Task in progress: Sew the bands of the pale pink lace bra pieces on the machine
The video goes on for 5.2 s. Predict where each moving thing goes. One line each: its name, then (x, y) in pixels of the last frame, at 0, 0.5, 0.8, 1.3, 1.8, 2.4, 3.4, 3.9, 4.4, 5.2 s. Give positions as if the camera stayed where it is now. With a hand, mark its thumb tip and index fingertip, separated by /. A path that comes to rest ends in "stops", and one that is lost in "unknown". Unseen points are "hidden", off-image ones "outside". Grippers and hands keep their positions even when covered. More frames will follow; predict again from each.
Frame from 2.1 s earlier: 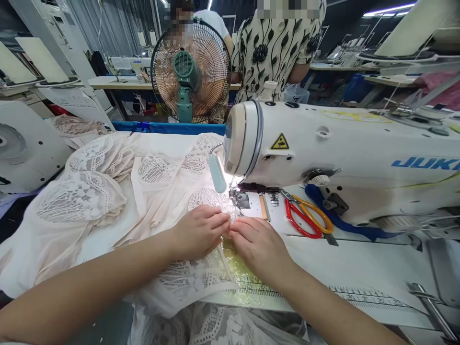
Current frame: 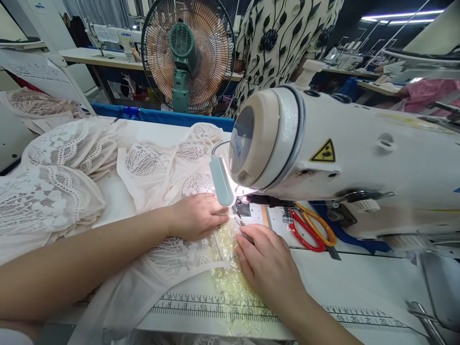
pale pink lace bra piece: (185, 230) (187, 225) (187, 221) (187, 213) (193, 217) (188, 166) stops
pale pink lace bra piece: (164, 166) (164, 166) (164, 166) (164, 166) (164, 166) (149, 167) (113, 299) (187, 324) outside outside
left hand: (221, 226)/(229, 221) (220, 220)/(228, 214) (220, 215)/(227, 208) (215, 208)/(217, 201) (184, 245)/(192, 238) (161, 200)/(153, 187) outside/(68, 342) outside/(156, 341) outside outside
right hand: (244, 245)/(235, 237) (243, 246)/(235, 240) (244, 246)/(236, 241) (244, 246)/(237, 243) (242, 251)/(238, 247) (203, 292)/(190, 269) (148, 241)/(157, 247) (232, 336)/(223, 337) outside outside

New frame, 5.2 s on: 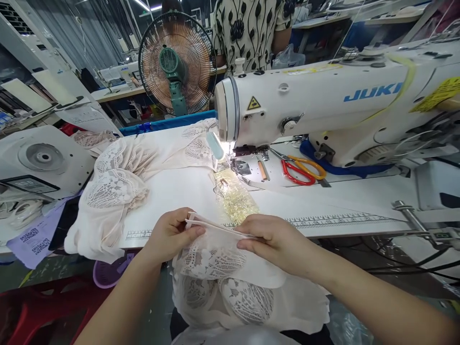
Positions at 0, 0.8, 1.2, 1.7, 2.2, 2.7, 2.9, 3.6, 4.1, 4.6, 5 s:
pale pink lace bra piece: (219, 257) (222, 270) (227, 270) (226, 268) (205, 185) (218, 210) (217, 210) (214, 211) (212, 208) (205, 202) (212, 198)
left hand: (204, 227)/(200, 230) (194, 240)/(196, 241) (189, 239)/(195, 241) (193, 247)/(199, 249) (168, 212)/(176, 212) (188, 266)/(188, 263) (193, 260)/(187, 258) (185, 252)/(184, 265) (183, 237)/(180, 248) (171, 226)/(171, 237) (210, 215)/(212, 213)
right hand: (237, 241)/(235, 243) (242, 259)/(242, 261) (248, 263)/(241, 256) (250, 254)/(248, 258) (234, 204)/(226, 203) (227, 239)/(218, 236) (229, 243)/(218, 238) (228, 240)/(216, 234) (229, 235)/(220, 232) (226, 217)/(216, 216) (225, 211)/(219, 208)

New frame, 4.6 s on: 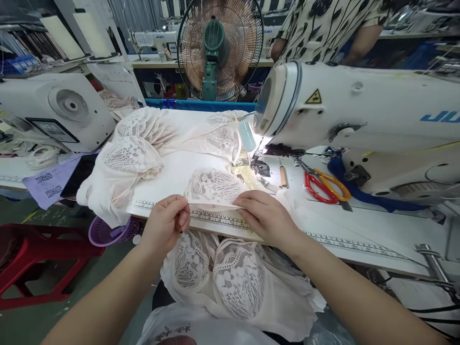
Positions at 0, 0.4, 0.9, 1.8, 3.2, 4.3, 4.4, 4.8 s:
pale pink lace bra piece: (218, 190) (227, 188) (230, 185) (231, 192) (219, 223) (209, 177) (206, 183) (210, 180)
left hand: (186, 202)/(184, 212) (230, 201)/(232, 200) (238, 205)/(239, 204) (231, 211)/(229, 207) (201, 255)/(200, 256) (215, 213)/(218, 200) unknown
right hand: (241, 209)/(232, 205) (246, 201)/(241, 197) (249, 204)/(254, 211) (247, 211)/(239, 209) (246, 252)/(235, 255) (215, 204)/(211, 207) (213, 210)/(209, 212) (215, 215)/(209, 216)

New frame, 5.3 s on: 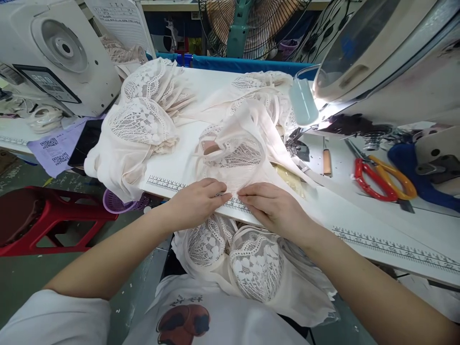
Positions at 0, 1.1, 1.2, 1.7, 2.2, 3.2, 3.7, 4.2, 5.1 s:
pale pink lace bra piece: (239, 158) (238, 159) (237, 157) (234, 159) (236, 160) (237, 158) (245, 209) (256, 238) (270, 223)
left hand: (214, 203)/(230, 197) (214, 203)/(226, 198) (206, 197)/(218, 195) (189, 193)/(188, 191) (187, 186)/(190, 189) (188, 189)/(187, 192) (198, 167)/(199, 151) unknown
right hand: (246, 203)/(237, 204) (244, 202)/(235, 207) (246, 203)/(236, 209) (247, 209)/(237, 209) (246, 209)/(238, 210) (250, 202)/(235, 202) (316, 220)/(292, 224) (309, 162)/(280, 165) (422, 192)/(416, 193)

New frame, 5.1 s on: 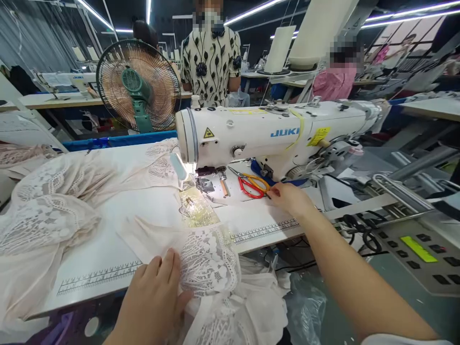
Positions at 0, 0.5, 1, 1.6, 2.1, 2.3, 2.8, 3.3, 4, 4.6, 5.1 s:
pale pink lace bra piece: (205, 264) (201, 274) (201, 276) (186, 287) (170, 274) (163, 274) (155, 273) (158, 271) (157, 270) (162, 270) (170, 273)
small flat dark gray tool: hidden hidden (176, 236) (163, 244) (123, 237) (120, 239) (118, 242) (126, 238) (130, 237) (128, 242) (135, 231)
left hand: (182, 283)/(181, 256) (175, 269)/(167, 243) (182, 268)/(170, 247) (135, 265)/(135, 242) (135, 272)/(129, 249) (134, 271)/(127, 249) (128, 268)/(126, 248) (128, 268)/(126, 246) (128, 268)/(127, 246) (129, 267)/(130, 244) (129, 265)/(130, 246)

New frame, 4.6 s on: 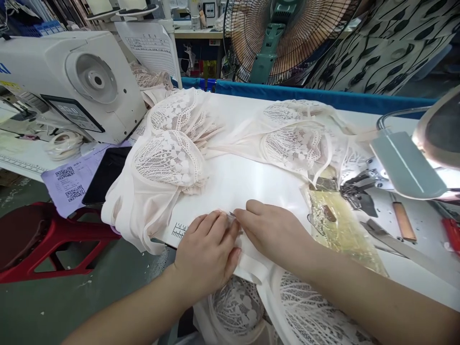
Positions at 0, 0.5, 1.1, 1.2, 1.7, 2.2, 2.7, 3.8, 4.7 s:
pale pink lace bra piece: (305, 302) (316, 313) (316, 313) (315, 311) (319, 312) (321, 314) (323, 312) (305, 320) (308, 318)
small flat dark gray tool: (233, 214) (256, 212) (237, 216) (238, 216) (266, 223) (240, 216) (269, 221) (238, 219) (255, 224)
left hand: (238, 249)/(240, 221) (239, 247)/(239, 223) (254, 260)/(250, 226) (254, 260)/(250, 226) (252, 256)/(252, 228) (253, 257)/(252, 227) (250, 257)/(251, 227) (259, 287)/(252, 237) (260, 284)/(254, 235)
right hand: (248, 222)/(243, 226) (263, 218)/(260, 224) (252, 225)/(242, 220) (255, 226)/(243, 222) (295, 235)/(271, 229) (256, 224)/(244, 219) (290, 230)/(273, 226) (251, 230)/(243, 228) (278, 238)/(264, 239)

